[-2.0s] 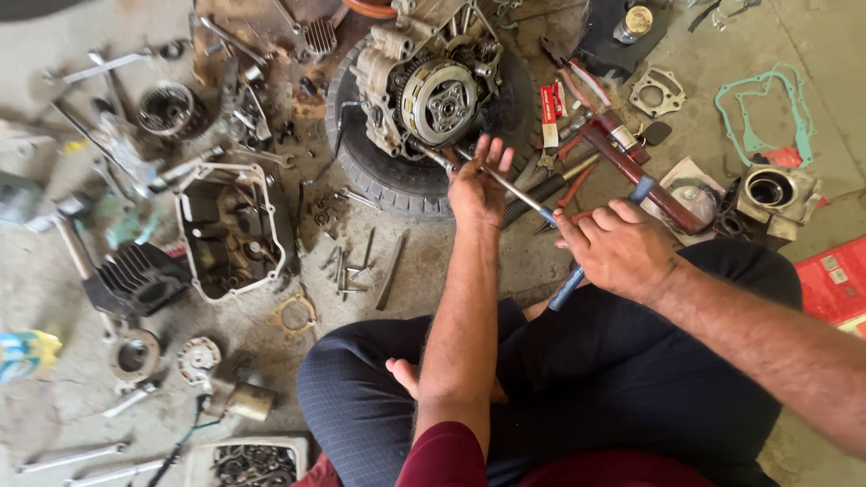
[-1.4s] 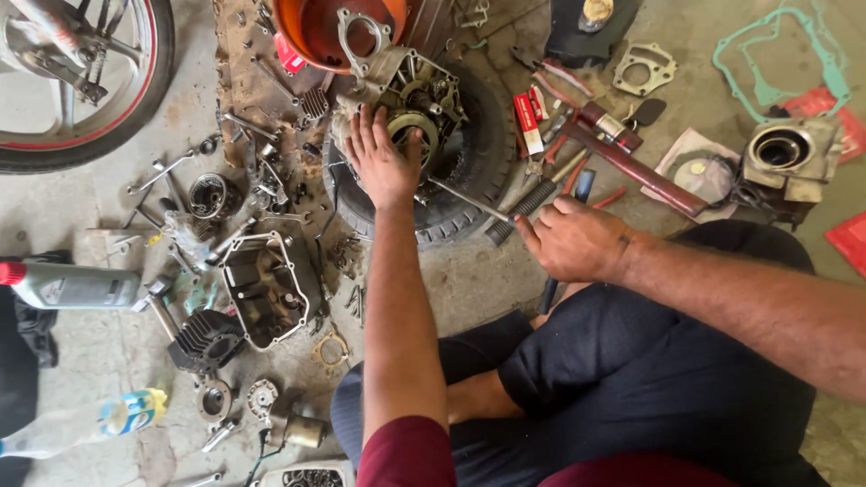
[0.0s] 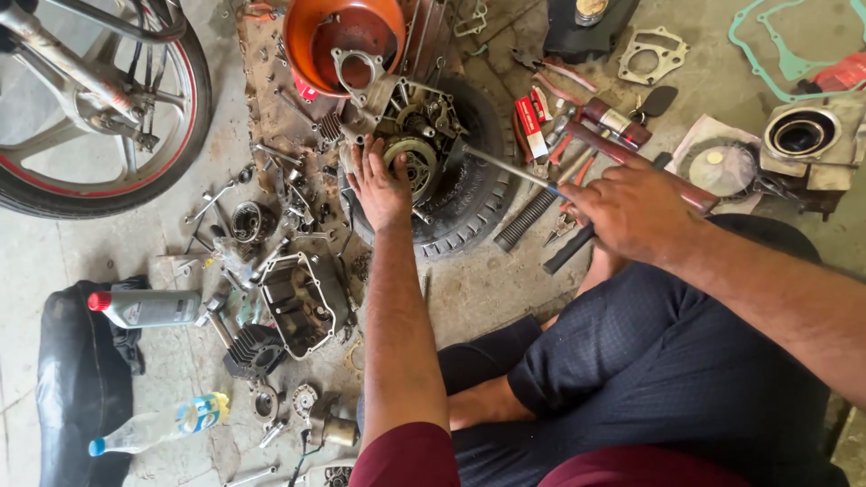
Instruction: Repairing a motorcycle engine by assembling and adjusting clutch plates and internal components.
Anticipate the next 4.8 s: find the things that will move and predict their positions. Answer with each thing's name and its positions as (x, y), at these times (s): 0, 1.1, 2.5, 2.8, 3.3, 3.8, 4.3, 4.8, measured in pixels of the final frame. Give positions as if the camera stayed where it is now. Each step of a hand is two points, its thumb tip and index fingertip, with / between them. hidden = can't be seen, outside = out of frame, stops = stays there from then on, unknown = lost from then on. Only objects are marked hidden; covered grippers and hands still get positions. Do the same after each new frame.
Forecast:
T-handle socket wrench with blue grip: (552, 187) (530, 183) (500, 187) (488, 178) (470, 201) stops
left hand: (403, 153)/(380, 140) (542, 198)/(542, 157) (519, 176)/(508, 136) (503, 175)/(496, 137) (488, 195)/(483, 156) (481, 189)/(465, 142) (360, 143)/(318, 135) (359, 144)/(324, 138)
right hand: (596, 220)/(565, 188) (540, 185)/(540, 190) (563, 212)/(533, 202) (512, 191)/(524, 164) (509, 152)/(481, 183) (499, 233)/(488, 180) (493, 225)/(477, 191) (492, 218)/(484, 195)

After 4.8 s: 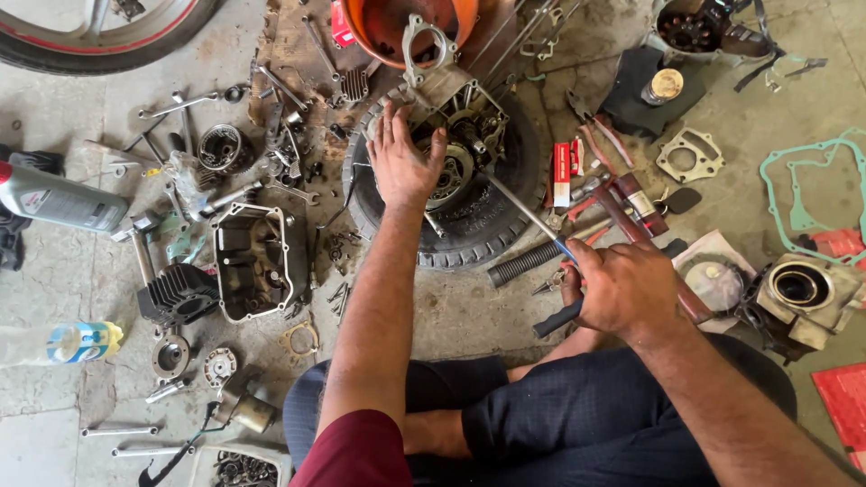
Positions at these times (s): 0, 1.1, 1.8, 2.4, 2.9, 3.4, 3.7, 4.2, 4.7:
T-handle socket wrench with blue grip: (558, 241) (557, 244) (759, 243) (661, 227) (670, 254) (680, 281) stops
left hand: (442, 130)/(406, 107) (445, 126)/(404, 100) (255, 395)/(222, 376) (220, 379)/(208, 361) (181, 483)/(177, 464) (217, 475)/(210, 448) (148, 477)/(137, 430) (283, 288)/(275, 262) (395, 247)/(381, 235)
right hand: (573, 270)/(572, 243) (573, 269)/(569, 248) (779, 247)/(780, 244) (709, 250)/(720, 246) unknown

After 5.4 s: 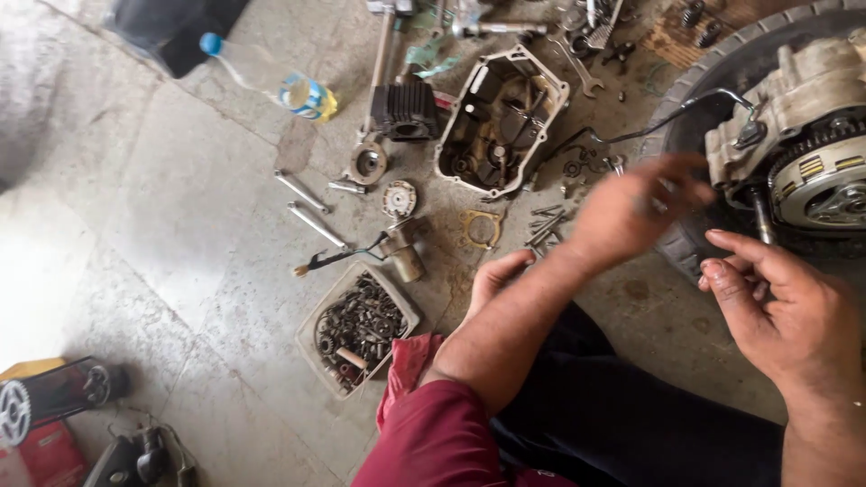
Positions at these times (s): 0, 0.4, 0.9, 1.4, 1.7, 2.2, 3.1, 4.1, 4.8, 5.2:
round metal rotor disc: (367, 162) (373, 159) hidden hidden hidden (865, 249) outside outside outside outside
left hand: (685, 196)/(690, 153) (383, 158)/(373, 150) (388, 169)/(354, 159) (387, 135)/(370, 122) (498, 169)/(485, 148) (804, 296)/(802, 215) (660, 195)/(646, 209) (672, 217)/(651, 226) (666, 215)/(647, 225) (656, 208)/(666, 222)
right hand: (708, 267)/(716, 234) (667, 257)/(671, 228) (628, 254)/(635, 227) (629, 263)/(635, 244) (674, 254)/(673, 227) (793, 239)/(776, 208) outside outside (845, 228)/outside (843, 214)/outside

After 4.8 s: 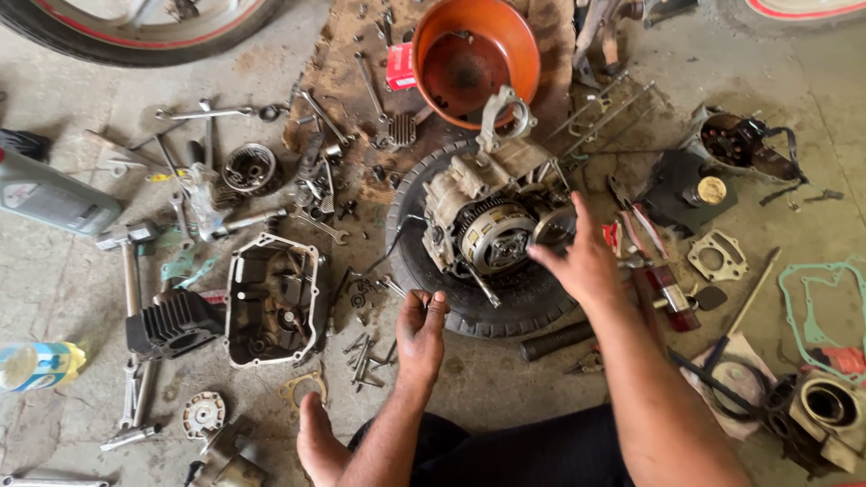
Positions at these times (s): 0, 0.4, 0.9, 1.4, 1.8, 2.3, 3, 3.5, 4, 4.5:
small dark lock nut: hidden hidden hidden hidden hidden hidden hidden hidden (461, 300) (526, 251)
left hand: (440, 296)/(434, 309) (431, 297)/(443, 302) (448, 308)/(454, 308) (533, 351)/(528, 334) (533, 350)/(525, 333) (541, 354)/(531, 334) (340, 303)/(342, 306) (340, 299)/(331, 300) (459, 299)/(452, 291) (463, 305)/(449, 286)
right hand: (529, 252)/(581, 191) (523, 246)/(577, 189) (462, 312)/(455, 293) (576, 223)/(578, 215) (562, 220)/(568, 214) (566, 223)/(572, 216) (577, 215)/(577, 214) (601, 205)/(601, 202) (481, 308)/(472, 286) (512, 256)/(520, 237)

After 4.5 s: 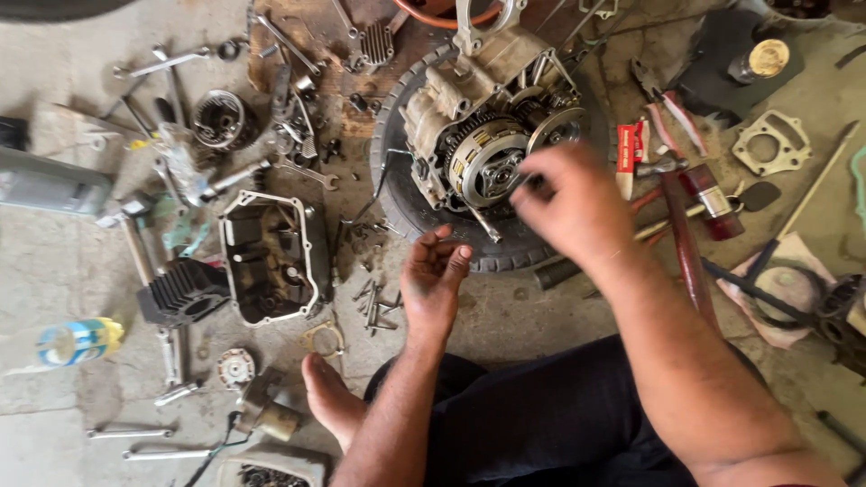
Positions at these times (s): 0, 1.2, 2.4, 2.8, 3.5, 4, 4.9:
small dark lock nut: (533, 185) (566, 147) (572, 139) (568, 137) (572, 140) stops
left hand: (466, 251)/(450, 231) (477, 253)/(467, 239) stops
right hand: (516, 193)/(525, 169) (553, 158)/(569, 135) (565, 138)/(587, 157) (569, 142)/(576, 131) (559, 144)/(578, 150) (568, 152)/(576, 139) (573, 160)/(578, 144)

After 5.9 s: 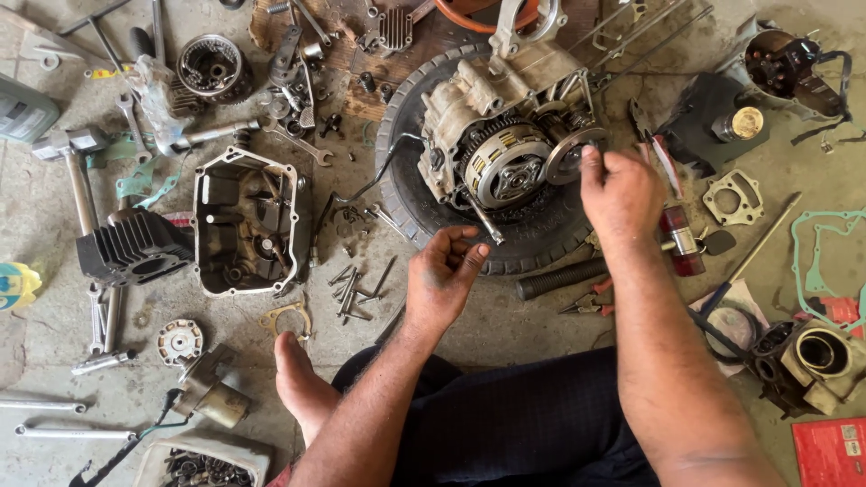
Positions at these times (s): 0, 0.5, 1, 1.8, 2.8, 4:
right hand: (578, 158)/(588, 168) (577, 155)/(591, 163) (579, 157)/(594, 168) (571, 154)/(586, 168) (567, 165)/(588, 166) (553, 161)/(574, 151)

